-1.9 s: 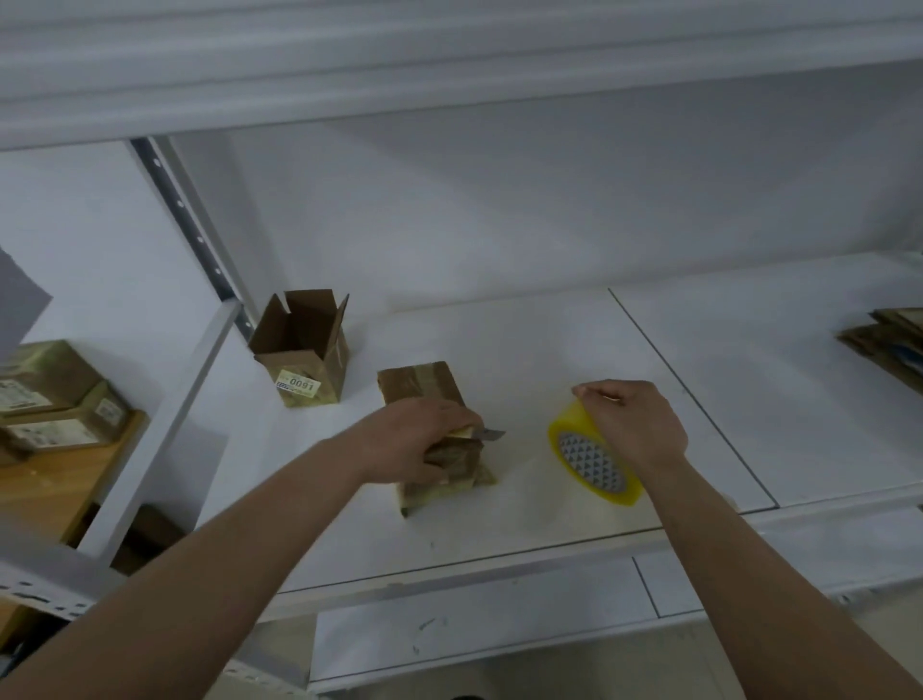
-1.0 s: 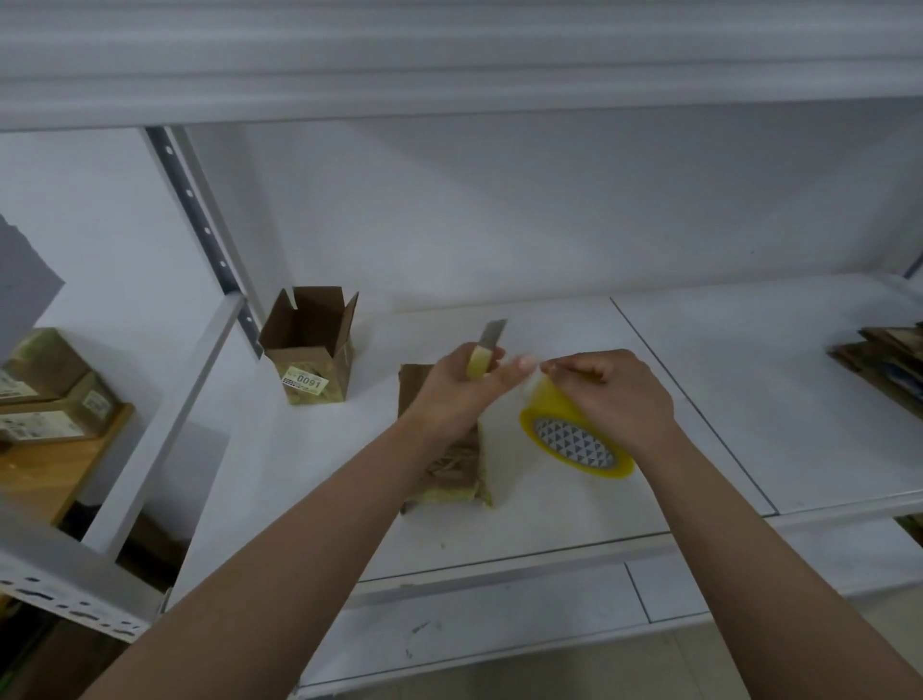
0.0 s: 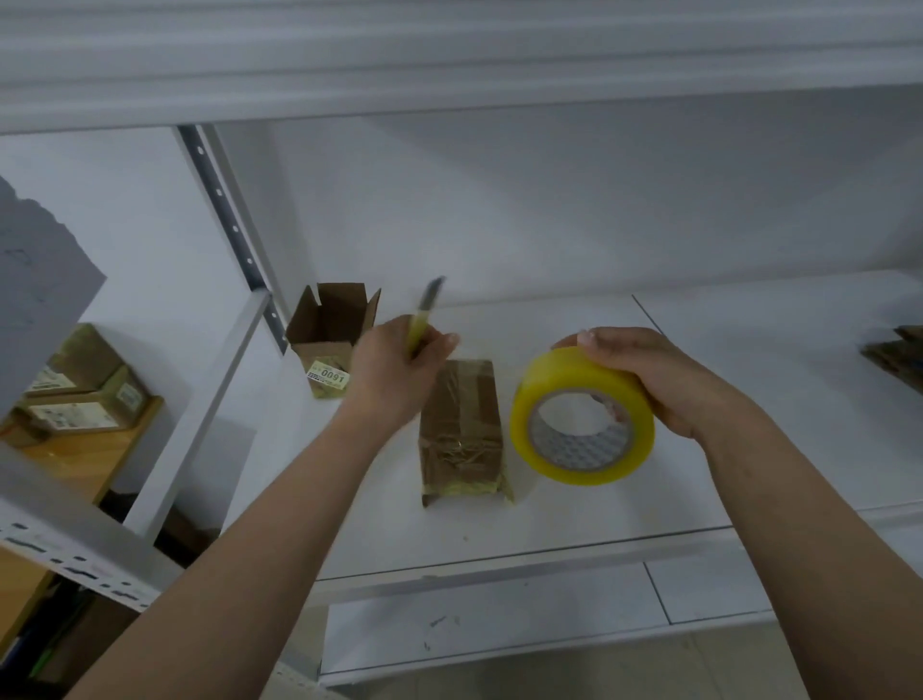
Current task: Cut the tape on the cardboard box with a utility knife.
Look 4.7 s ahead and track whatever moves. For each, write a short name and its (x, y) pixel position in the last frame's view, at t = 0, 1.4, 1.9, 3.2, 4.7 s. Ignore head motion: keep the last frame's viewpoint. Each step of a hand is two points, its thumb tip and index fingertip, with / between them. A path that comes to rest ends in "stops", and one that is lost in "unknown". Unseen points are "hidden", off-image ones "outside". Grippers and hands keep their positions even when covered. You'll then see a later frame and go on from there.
small taped brown cardboard box: (461, 430) (465, 423) (449, 424) (453, 420) (421, 397)
yellow utility knife: (420, 323) (414, 468) (469, 371) (500, 459) hidden
yellow tape roll: (581, 417) (567, 495) (543, 497) (599, 513) (604, 513)
left hand: (449, 330)/(436, 361) (433, 449)/(435, 485) (472, 359)/(471, 404) (514, 445)/(479, 479) (465, 399)/(380, 336)
right hand: (564, 339)/(557, 352) (517, 444)/(524, 441) (491, 444)/(504, 442) (531, 466)/(530, 472) (556, 456)/(562, 466)

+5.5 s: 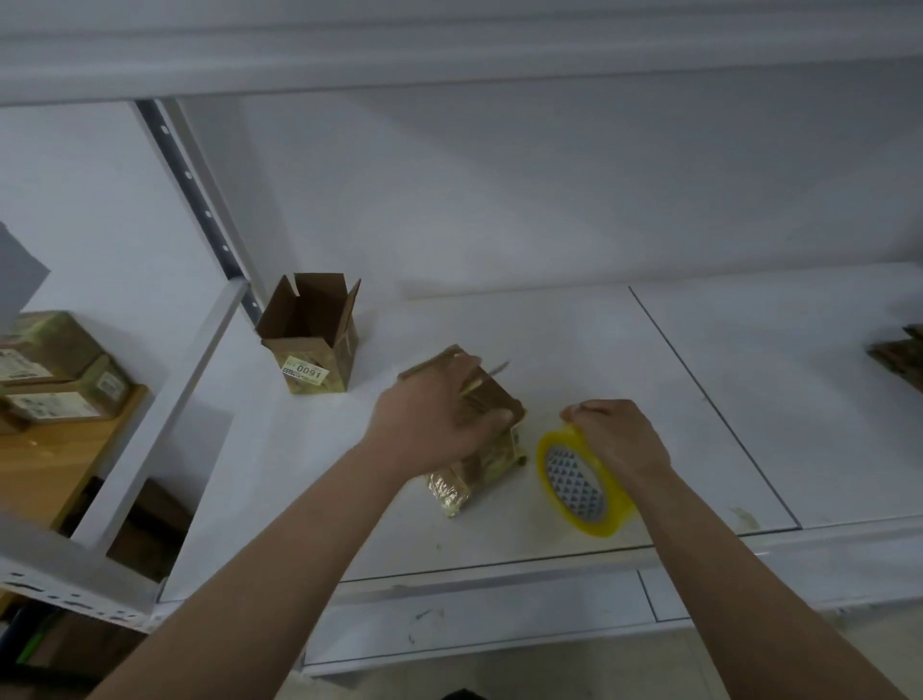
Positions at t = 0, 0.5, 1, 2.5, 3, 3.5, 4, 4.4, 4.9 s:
small taped brown cardboard box: (464, 430) (454, 419) (454, 426) (454, 426) (454, 426) (470, 425) (490, 427) (506, 428) (512, 418)
yellow utility knife: (476, 384) (454, 404) (505, 341) (386, 461) (433, 462) (438, 374) (511, 391) (541, 400) (579, 448)
yellow tape roll: (583, 481) (589, 469) (562, 460) (552, 493) (575, 500) (577, 500) (591, 502) (658, 514) (666, 516)
left hand: (506, 412)/(485, 351) (482, 435)/(478, 364) (562, 363)/(526, 380) (408, 447)/(416, 484) (439, 458)/(450, 479) (440, 368)/(464, 390) (511, 384)/(514, 427) (540, 394)/(533, 436) (581, 432)/(550, 454)
right hand: (563, 410)/(560, 416) (559, 391)/(544, 387) (547, 371)/(530, 364) (488, 433)/(523, 446) (513, 437)/(546, 452) (514, 437)/(550, 456) (554, 452)/(549, 449) (593, 455)/(596, 459) (600, 450)/(601, 460)

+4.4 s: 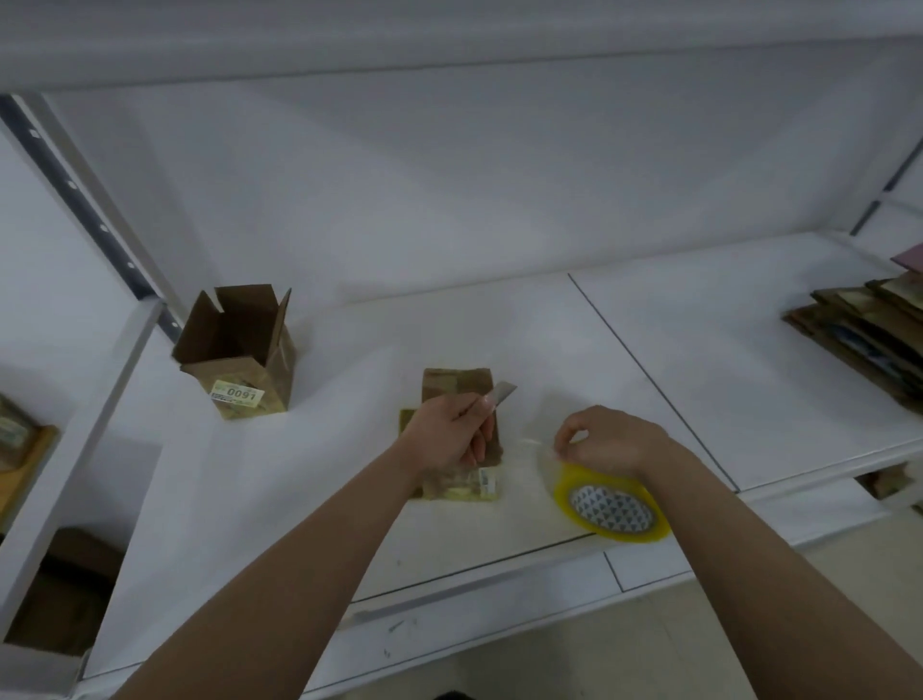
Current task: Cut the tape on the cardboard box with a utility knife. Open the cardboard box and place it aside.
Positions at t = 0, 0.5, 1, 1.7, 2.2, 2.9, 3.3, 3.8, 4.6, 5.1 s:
small taped brown cardboard box: (456, 433) (462, 422) (474, 438) (470, 432) (477, 428) (477, 428) (477, 428) (469, 433) (433, 457) (432, 455)
yellow utility knife: (489, 401) (535, 446) (534, 430) (533, 415) (600, 410) (571, 426) (342, 469) (296, 531) stops
yellow tape roll: (611, 501) (617, 502) (638, 511) (642, 515) (647, 471) (621, 422) (631, 455) (621, 463) stops
left hand: (489, 394)/(485, 437) (532, 428)/(504, 452) (519, 414)/(505, 453) (537, 435)/(494, 430) (603, 408)/(591, 424) (577, 410)/(588, 423) (341, 466)/(337, 484) (446, 456)/(449, 425) (413, 484)/(415, 479) (386, 483)/(398, 485)
right hand: (547, 448)/(550, 451) (552, 442)/(554, 452) (590, 433)/(596, 461) (592, 431)/(584, 443) (611, 380)/(594, 400) (620, 386)/(617, 364) (579, 452)/(596, 438) (514, 447)/(513, 409) (445, 486)/(454, 444) (448, 485)/(458, 442)

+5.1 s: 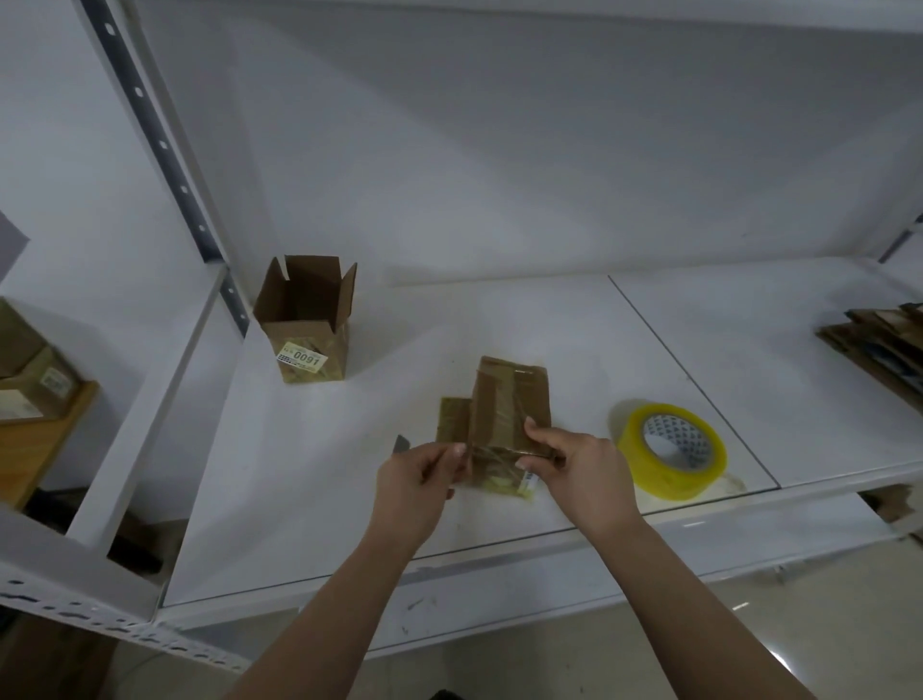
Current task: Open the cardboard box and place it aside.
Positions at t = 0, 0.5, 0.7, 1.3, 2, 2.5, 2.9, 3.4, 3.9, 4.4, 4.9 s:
small taped brown cardboard box: (505, 424) (507, 425) (511, 423) (507, 425) (508, 425) (508, 423) (507, 416) (543, 428) (523, 401) (513, 425) (514, 427)
left hand: (456, 449)/(464, 452) (491, 461)/(469, 436) (503, 454)/(507, 399) (499, 453)/(501, 402) (498, 455)/(501, 405) (498, 457)/(502, 407) (562, 437)/(484, 393) (515, 474)/(528, 397) (494, 367)/(494, 340) (499, 460)/(497, 409) (475, 442)/(466, 457)
right hand: (514, 455)/(522, 417) (514, 456)/(522, 420) (521, 455)/(524, 415) (528, 459)/(551, 498) (532, 456)/(547, 468) (516, 458)/(552, 474) (560, 474)/(537, 473) (546, 464)/(550, 342) (551, 359)/(548, 348) (512, 464)/(522, 410) (513, 447)/(524, 397)

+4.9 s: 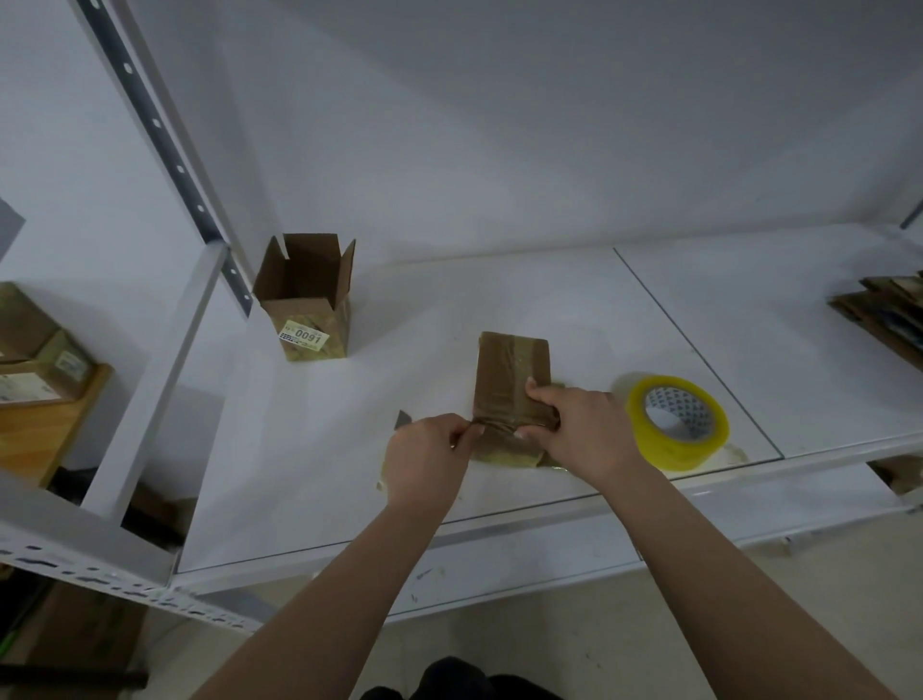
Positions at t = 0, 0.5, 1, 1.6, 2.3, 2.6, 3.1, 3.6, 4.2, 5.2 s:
left hand: (474, 414)/(465, 429) (478, 421)/(467, 429) (485, 431)/(465, 427) (512, 418)/(511, 373) (512, 420)/(510, 374) (514, 424)/(512, 377) (509, 423)/(511, 379) (497, 417)/(512, 377) (555, 401)/(510, 348) (477, 371)/(482, 338)
right hand: (512, 419)/(523, 370) (511, 420)/(521, 372) (513, 420)/(523, 372) (528, 426)/(555, 426) (540, 437)/(563, 461) (539, 427)/(578, 438) (539, 417)/(571, 402) (516, 425)/(515, 380) (581, 405)/(575, 385) (556, 379)/(553, 348)

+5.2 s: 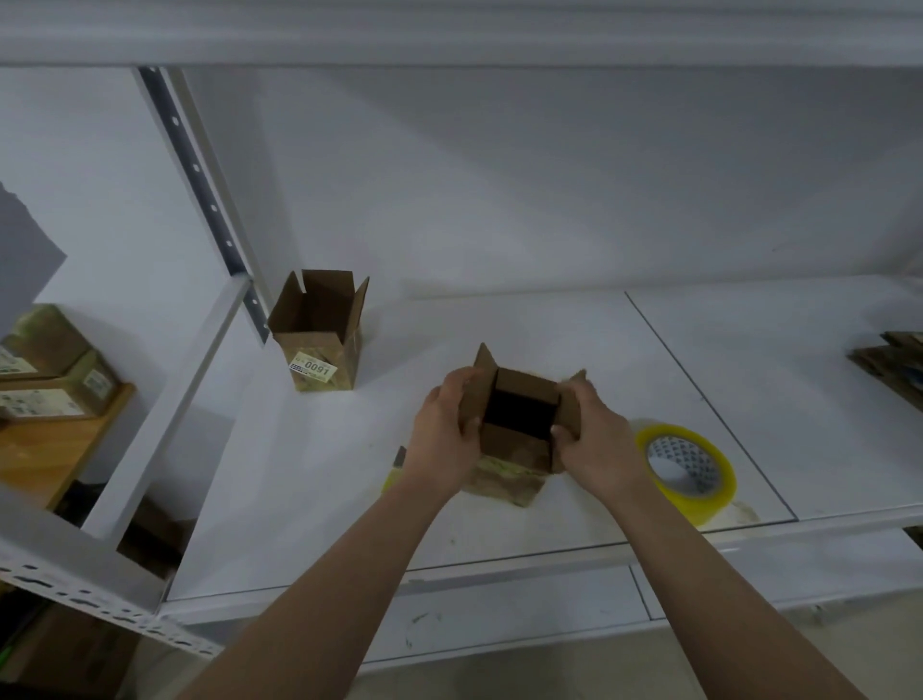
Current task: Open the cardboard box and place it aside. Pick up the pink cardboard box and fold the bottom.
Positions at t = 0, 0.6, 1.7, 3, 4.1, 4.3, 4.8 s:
small taped brown cardboard box: (516, 430) (517, 432) (397, 330) (387, 326) hidden hidden hidden
left hand: (475, 413)/(482, 379) (486, 426)/(478, 449) (384, 345)/(403, 325) (511, 331)/(524, 314) outside outside outside
right hand: (555, 425)/(553, 392) (519, 450)/(536, 444) (452, 353)/(476, 342) (575, 371)/(585, 345) outside outside outside

